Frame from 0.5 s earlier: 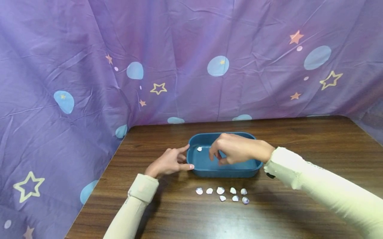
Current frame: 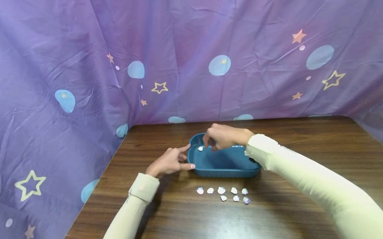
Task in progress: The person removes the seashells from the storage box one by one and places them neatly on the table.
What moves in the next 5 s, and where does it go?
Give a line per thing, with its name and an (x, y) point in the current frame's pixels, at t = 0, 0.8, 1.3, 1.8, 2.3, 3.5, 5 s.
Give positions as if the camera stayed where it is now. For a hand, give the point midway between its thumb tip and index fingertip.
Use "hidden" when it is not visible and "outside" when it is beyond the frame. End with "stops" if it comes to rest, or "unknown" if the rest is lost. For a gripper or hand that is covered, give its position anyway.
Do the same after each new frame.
small white seashell: (200, 149) (200, 149) hidden hidden hidden (205, 154) (209, 170)
right hand: (215, 150) (208, 147) (207, 149) (208, 151) (212, 152) (211, 154) (214, 171)

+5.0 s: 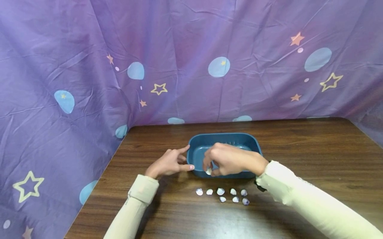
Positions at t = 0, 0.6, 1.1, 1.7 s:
small white seashell: (208, 171) (211, 181) (211, 189) (211, 198)
right hand: (213, 171) (216, 181) (216, 190) (217, 198)

